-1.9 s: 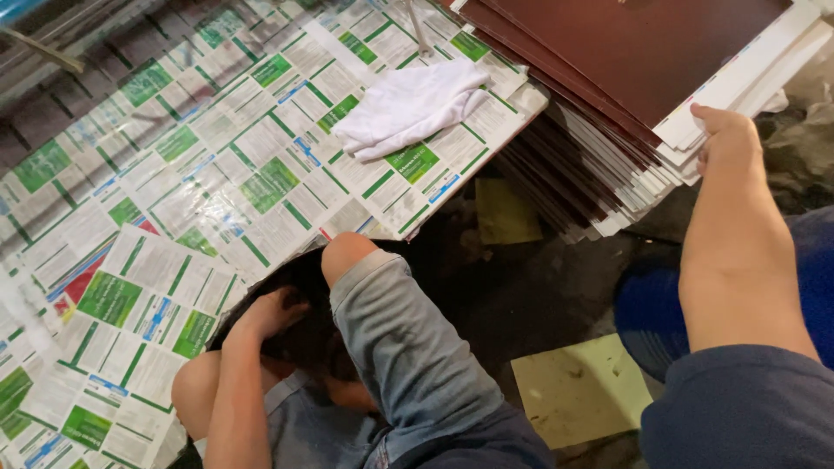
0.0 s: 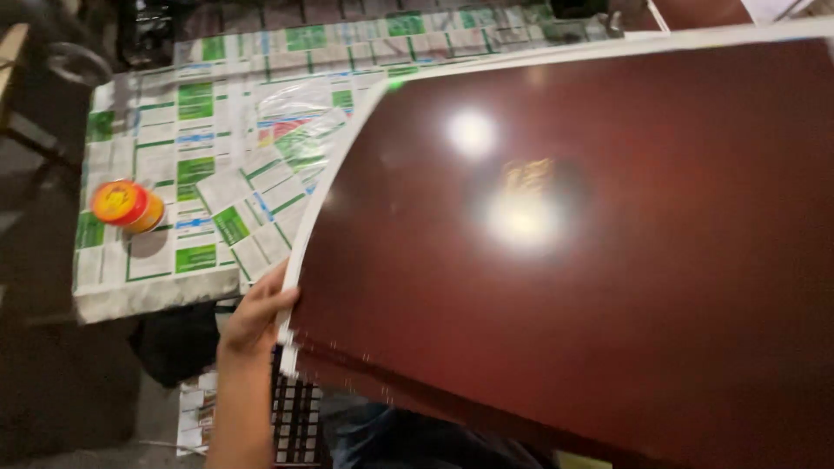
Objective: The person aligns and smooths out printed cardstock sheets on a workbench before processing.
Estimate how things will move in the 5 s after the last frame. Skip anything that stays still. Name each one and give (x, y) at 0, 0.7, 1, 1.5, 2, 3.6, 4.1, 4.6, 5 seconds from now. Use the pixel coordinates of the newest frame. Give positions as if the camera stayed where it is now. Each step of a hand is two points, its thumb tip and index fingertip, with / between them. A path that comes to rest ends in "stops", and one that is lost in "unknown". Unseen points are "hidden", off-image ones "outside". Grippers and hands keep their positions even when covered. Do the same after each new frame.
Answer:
stack of maroon printed sheets: (560, 228) (414, 302) (413, 304) (415, 313) (421, 309) (370, 113) (379, 128) (379, 129) (355, 117)
left hand: (295, 291)/(313, 252) (271, 406)/(270, 363) (275, 391)/(282, 374) (283, 391)/(281, 365) (266, 370)/(258, 347) (385, 213)/(385, 209) (388, 213)/(384, 213) (393, 218)/(387, 214) (375, 211)/(374, 200)

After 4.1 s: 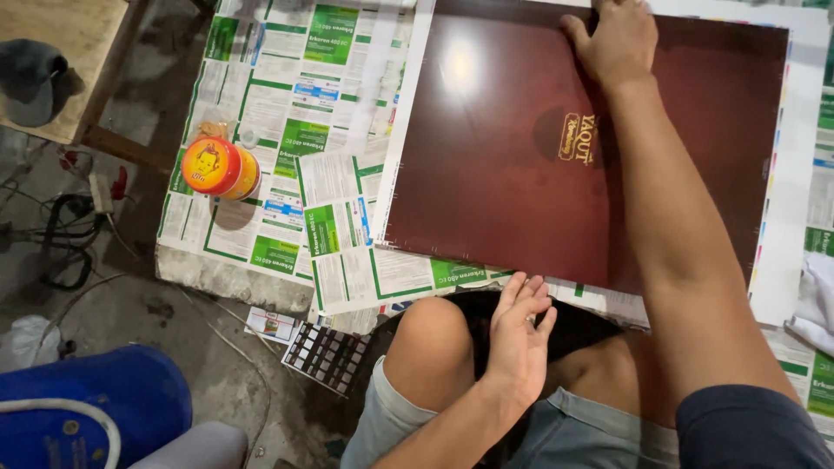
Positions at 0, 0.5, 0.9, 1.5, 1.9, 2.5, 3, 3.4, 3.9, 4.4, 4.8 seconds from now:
stack of maroon printed sheets: (577, 141) (576, 147) (559, 156) (559, 243) stops
maroon printed sheet: hidden hidden (557, 234) (581, 122) (585, 35) outside outside outside hidden hidden hidden
maroon printed sheet: hidden hidden hidden hidden hidden (569, 127) (560, 135) (565, 132) (580, 81) (589, 38) outside
left hand: (537, 297)/(525, 270) (539, 302)/(528, 271) (517, 283)/(520, 255) (554, 318)/(545, 250) (554, 322)/(544, 251) (546, 311)/(540, 244) (498, 259)/(516, 211) (502, 248)/(516, 214) (523, 264)/(533, 231) stops
right hand: (567, 21)/outside (570, 18)/outside (570, 327)/(564, 228) (556, 227)/(584, 174) (552, 155)/(585, 103) (535, 125)/(577, 65) (554, 299)/(558, 214) (575, 257)/(565, 222) (558, 227)/(574, 178) (557, 186)/(584, 132) (558, 155)/(594, 98)

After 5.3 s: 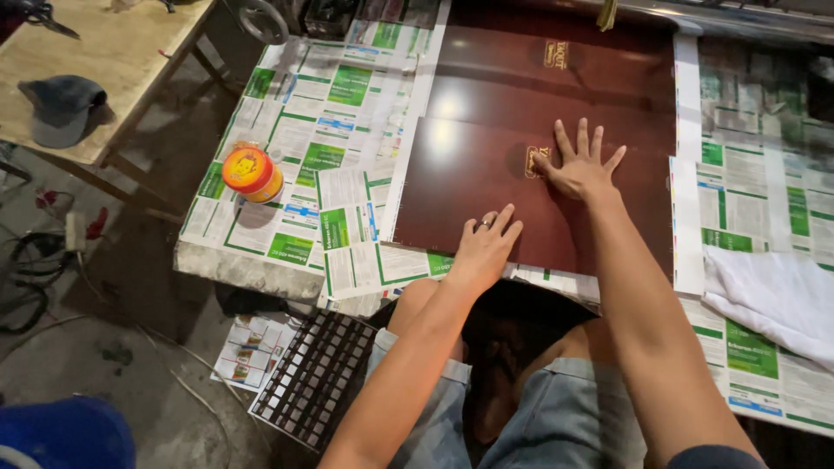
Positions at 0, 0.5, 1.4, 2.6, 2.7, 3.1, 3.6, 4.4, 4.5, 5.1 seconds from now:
maroon printed sheet: (556, 56) (569, 28) hidden hidden hidden hidden hidden hidden hidden hidden
maroon printed sheet: (538, 167) (540, 155) (560, 132) (560, 54) (567, 48) (585, 37) (585, 37) hidden hidden hidden
maroon printed sheet: hidden hidden hidden (542, 167) (542, 167) (542, 165) (556, 136) (558, 94) (560, 85) (557, 60)
left hand: (499, 250)/(518, 221) (509, 249)/(519, 221) (516, 289)/(520, 255) (508, 266)/(525, 235) (510, 267)/(526, 233) (509, 257)/(522, 230) (522, 290)/(529, 259) (518, 271)/(527, 252) (517, 268)/(529, 247) (513, 265)/(525, 242)
right hand: (533, 158)/(561, 122) (536, 274)/(537, 207) (531, 234)/(547, 197) (532, 157)/(564, 122) (531, 175)/(560, 137) (531, 292)/(544, 227) (545, 243)/(555, 205) (535, 203)/(555, 166) (535, 195)/(556, 157) (529, 162)/(555, 130)

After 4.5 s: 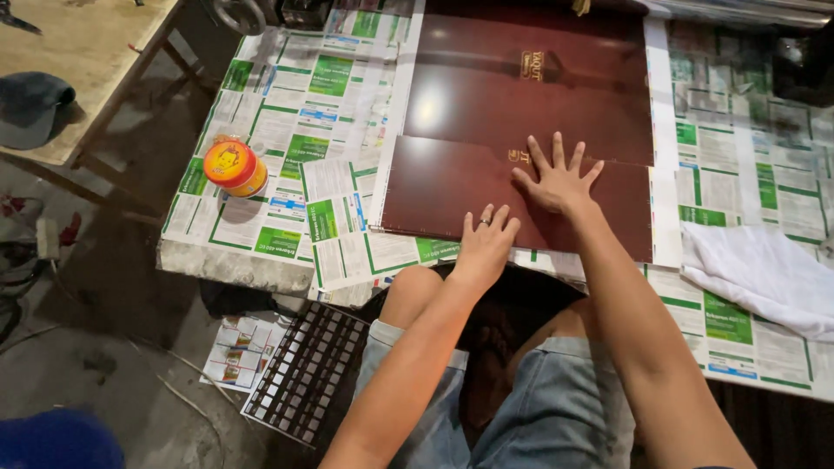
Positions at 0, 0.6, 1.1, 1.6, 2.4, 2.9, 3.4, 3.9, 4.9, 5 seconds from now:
maroon printed sheet: (532, 66) (529, 43) (547, 17) (547, 17) hidden hidden hidden hidden hidden hidden
maroon printed sheet: hidden (516, 152) (518, 146) (528, 124) (526, 85) (525, 65) (530, 45) (546, 38) hidden hidden
maroon printed sheet: hidden hidden hidden hidden hidden hidden (520, 154) (521, 157) (523, 126) (527, 122)
left hand: (500, 244)/(510, 222) (496, 241)/(506, 218) (498, 232)/(504, 217) (513, 252)/(520, 232) (505, 254)/(505, 235) (504, 249)/(508, 232) (500, 251)/(513, 222) (498, 246)/(503, 228) (498, 247)/(501, 235) (499, 246)/(501, 237)
right hand: (513, 174)/(532, 138) (507, 143)/(530, 113) (517, 232)/(535, 186) (545, 211)/(545, 183) (513, 189)/(527, 155) (513, 162)/(530, 131) (515, 145)/(536, 113) (520, 245)/(536, 205) (510, 238)/(524, 203) (519, 227)/(529, 198)

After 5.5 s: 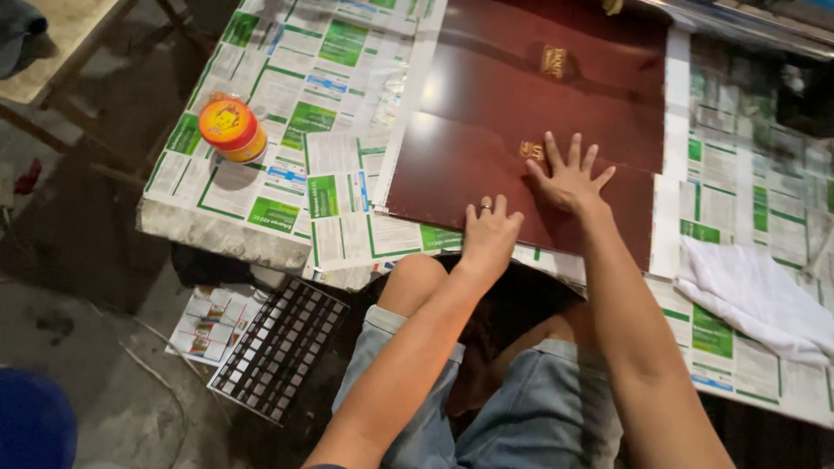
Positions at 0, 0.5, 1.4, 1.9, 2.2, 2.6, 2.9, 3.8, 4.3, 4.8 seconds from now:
maroon printed sheet: (554, 63) (558, 31) (623, 10) hidden hidden hidden hidden hidden hidden hidden
maroon printed sheet: hidden (532, 143) (565, 138) (544, 112) (552, 88) (558, 51) (564, 37) (588, 7) hidden hidden
maroon printed sheet: hidden hidden hidden hidden hidden hidden (531, 148) (542, 153) (556, 107) (565, 78)
left hand: (504, 234)/(512, 219) (501, 231)/(509, 211) (528, 229)/(541, 203) (512, 278)/(516, 239) (515, 280)/(513, 242) (516, 265)/(515, 230) (511, 259)/(509, 233) (493, 231)/(499, 219) (497, 241)/(505, 225) (506, 252)/(507, 230)
right hand: (527, 166)/(549, 134) (527, 139)/(556, 109) (556, 200)/(554, 179) (509, 220)/(522, 186) (514, 190)/(532, 158) (517, 154)/(539, 124) (518, 140)/(543, 111) (530, 270)/(529, 208) (529, 211)/(533, 175) (518, 182)/(532, 150)

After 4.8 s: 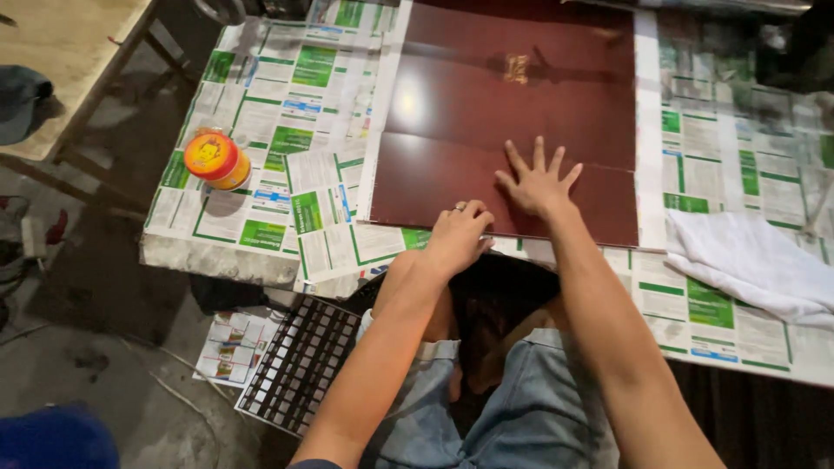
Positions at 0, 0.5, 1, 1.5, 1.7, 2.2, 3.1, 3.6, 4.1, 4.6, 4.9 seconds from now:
maroon printed sheet: (516, 70) (514, 45) (529, 13) (529, 13) (529, 13) hidden hidden hidden hidden hidden hidden
maroon printed sheet: hidden (510, 148) (510, 148) (513, 127) (516, 102) (518, 91) (520, 35) (538, 9) (538, 9) hidden hidden
maroon printed sheet: hidden hidden hidden hidden hidden hidden (509, 142) (509, 142) (524, 102) (512, 105) (518, 82)
left hand: (490, 245)/(488, 223) (480, 237)/(491, 206) (479, 234)/(487, 206) (490, 217)/(503, 198) (498, 237)/(504, 224) (500, 248)/(500, 229) (484, 240)/(493, 201) (487, 235)/(493, 204) (497, 233)/(506, 221) (492, 243)/(494, 225) (497, 247)/(495, 229)
right hand: (496, 176)/(509, 143) (503, 146)/(517, 116) (490, 174)/(509, 137) (552, 197)/(537, 170) (539, 193)/(533, 159) (505, 199)/(508, 170) (503, 142)/(514, 114) (503, 180)/(519, 146) (552, 184)/(545, 159) (504, 226)/(508, 190) (501, 190)/(511, 160)

